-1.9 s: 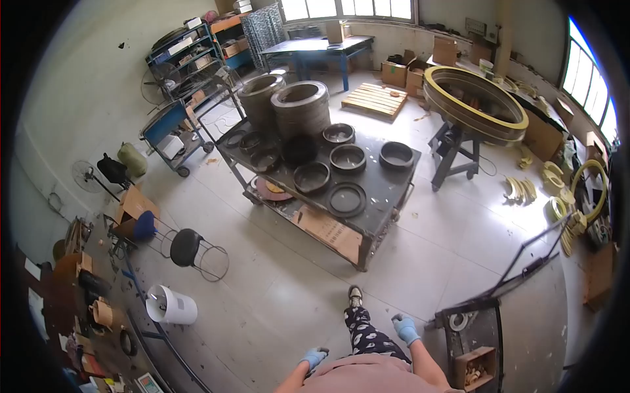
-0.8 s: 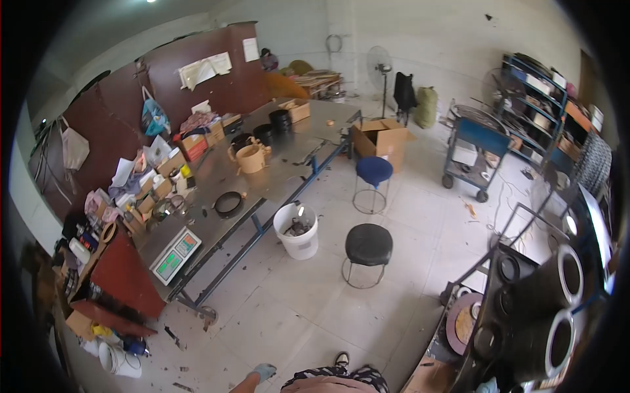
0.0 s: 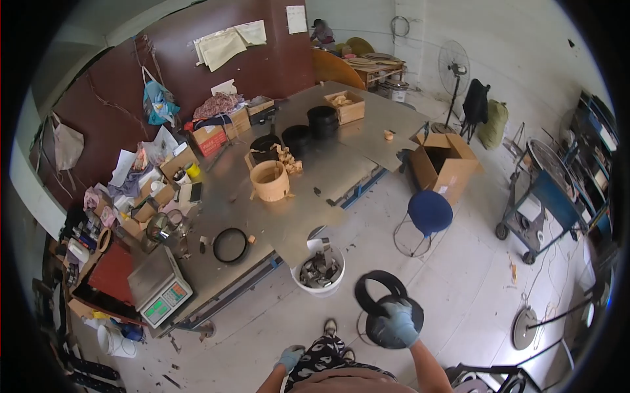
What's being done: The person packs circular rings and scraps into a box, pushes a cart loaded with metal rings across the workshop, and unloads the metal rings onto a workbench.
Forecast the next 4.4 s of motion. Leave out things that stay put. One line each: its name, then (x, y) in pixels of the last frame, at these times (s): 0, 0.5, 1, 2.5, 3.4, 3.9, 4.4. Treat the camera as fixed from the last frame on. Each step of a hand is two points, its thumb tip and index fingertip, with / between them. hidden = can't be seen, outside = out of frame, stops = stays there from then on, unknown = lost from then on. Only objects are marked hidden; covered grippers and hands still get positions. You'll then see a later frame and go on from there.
black ring: (381, 293) (339, 190) (321, 92) hidden hidden hidden hidden
tall stack of black rings: (323, 122) (323, 122) (323, 122) (324, 122) (345, 157) stops
short stack of black rings: (296, 139) (296, 139) (296, 139) (296, 139) (296, 139) (297, 140) (315, 100)
left hand: (303, 351)/(305, 349) (304, 280)/(305, 279) (338, 195)/(337, 195) (314, 140)/(316, 141) (292, 140)/(296, 150) (284, 148)/(291, 151) (294, 98)/(303, 102)
right hand: (380, 317)/(382, 308) (344, 212)/(345, 204) (327, 107)/(325, 104) (336, 115)/(331, 118) (307, 120)/(308, 116) (297, 123)/(294, 133) (329, 89)/(321, 97)

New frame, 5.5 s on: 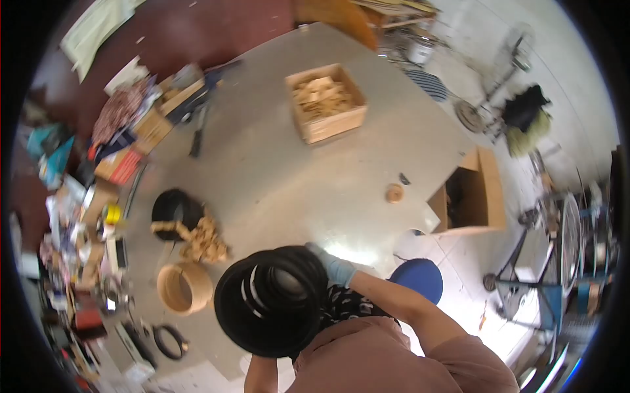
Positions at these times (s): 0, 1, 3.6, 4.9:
tall stack of black rings: (278, 298) (485, 195) hidden hidden
short stack of black rings: (268, 305) (485, 193) hidden hidden
stack of wide black rings: (177, 214) hidden (264, 143) (500, 182)
left hand: (247, 310)/(266, 303) (468, 177)/(463, 190) (261, 146)/(278, 130) (488, 186)/(485, 182)
right hand: (307, 247)/(295, 248) (506, 209)/(495, 203) (308, 163)/(317, 138) (437, 251)/(432, 243)

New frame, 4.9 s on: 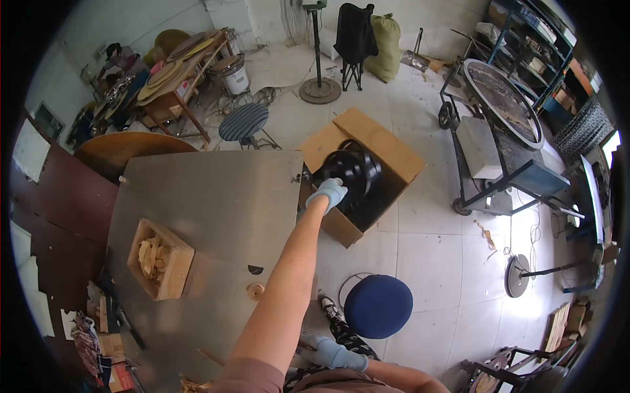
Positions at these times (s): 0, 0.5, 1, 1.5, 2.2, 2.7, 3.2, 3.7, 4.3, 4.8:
brown paper scraps: (195, 384) (195, 384) (195, 384) (195, 384) (201, 381) outside outside (456, 327) (482, 176) (466, 93)
small brown tape roll: (256, 291) (256, 291) (186, 296) hidden hidden hidden hidden hidden hidden hidden
left hand: (344, 188)/(340, 183) (301, 319)/(300, 308) (284, 392)/(283, 388) outside (193, 392)/(193, 385) outside outside (480, 317)/(491, 309) (496, 165)/(499, 166) (473, 79)/(477, 85)
right hand: (297, 351)/(291, 341) (310, 321)/(310, 313) (189, 303)/(172, 288) outside/(198, 383) outside/(185, 390) outside outside (491, 349)/(495, 331) (517, 170)/(513, 162) (490, 80)/(489, 77)

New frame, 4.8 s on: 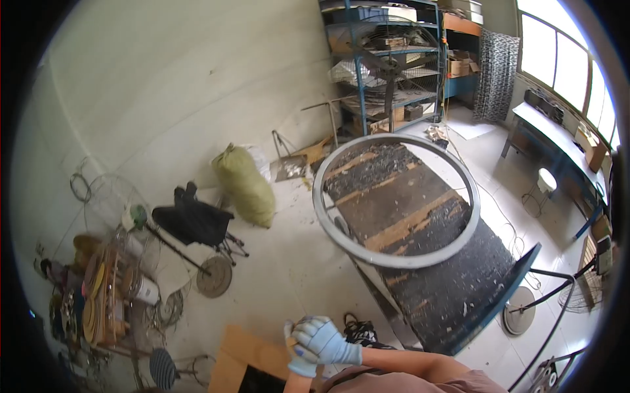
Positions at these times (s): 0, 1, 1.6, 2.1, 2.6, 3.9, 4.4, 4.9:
brown paper scraps: (293, 340) (246, 169) (260, 121) (276, 123) hidden (268, 104) (283, 113) (302, 124)
white woven sack: (349, 73) (349, 73) (349, 73) (349, 73) (345, 74) (292, 117) (298, 127) (304, 133)
left hand: (287, 325)/(305, 312) (242, 163)/(255, 161) (266, 115)/(268, 115) (280, 118)/(281, 118) (279, 100)/(280, 102) (271, 108)/(272, 107) (297, 123)/(299, 125) (288, 124)/(290, 124)
right hand: (297, 350)/(296, 337) (242, 158)/(243, 150) (265, 107)/(268, 106) (322, 82)/(332, 83) (335, 70)/(337, 68) (306, 98)/(308, 98) (292, 96)/(294, 99) (318, 115)/(320, 118)

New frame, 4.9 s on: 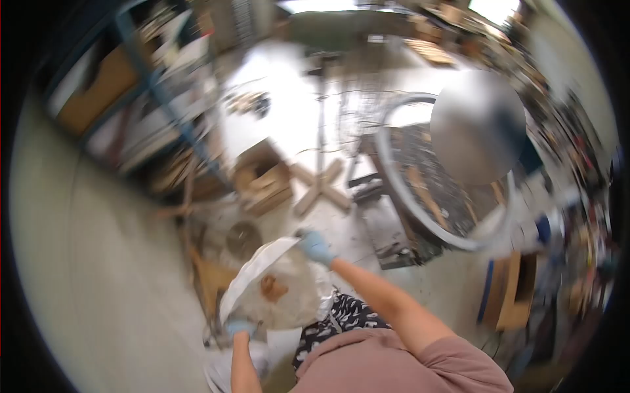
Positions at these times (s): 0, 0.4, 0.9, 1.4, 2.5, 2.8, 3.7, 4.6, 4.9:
white woven sack: (276, 287) (318, 276) hidden hidden hidden hidden hidden hidden hidden
cart loaded with metal rings: hidden (520, 105) (520, 105) (520, 105) (520, 105) (520, 105) (520, 105) (540, 95) (538, 92)
left hand: (260, 321)/(246, 314) (336, 289)/(333, 281) (446, 300)/(440, 299) (531, 244)/(523, 242) (551, 148)/(547, 148) (548, 148)/(544, 148) (533, 98)/(531, 100) (519, 78)/(521, 81) (521, 81)/(523, 84)
right hand: (295, 242)/(295, 238) (342, 303)/(343, 301) (489, 303)/(483, 310) (507, 291)/(503, 296) (556, 155)/(554, 158) (554, 186)/(553, 189) (550, 112)/(549, 111) (539, 106)/(539, 104) (542, 108)/(541, 106)

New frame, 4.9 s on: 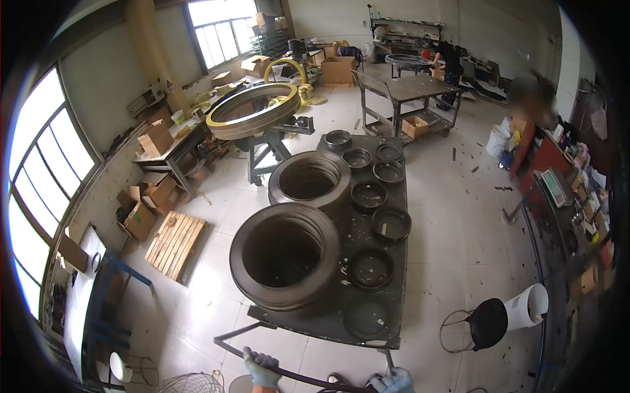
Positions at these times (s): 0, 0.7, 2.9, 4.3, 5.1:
cart loaded with metal rings: (335, 246) (356, 246) (355, 250) (220, 242) (162, 256)
left hand: (241, 347)/(253, 359) (223, 348)/(241, 358) (243, 245)/(242, 249) (185, 282)/(192, 277) (152, 253)/(156, 248)
right hand: (377, 388)/(373, 378) (405, 384)/(409, 373) (368, 380)/(378, 385) (225, 319)/(233, 318) (170, 293)/(173, 294)

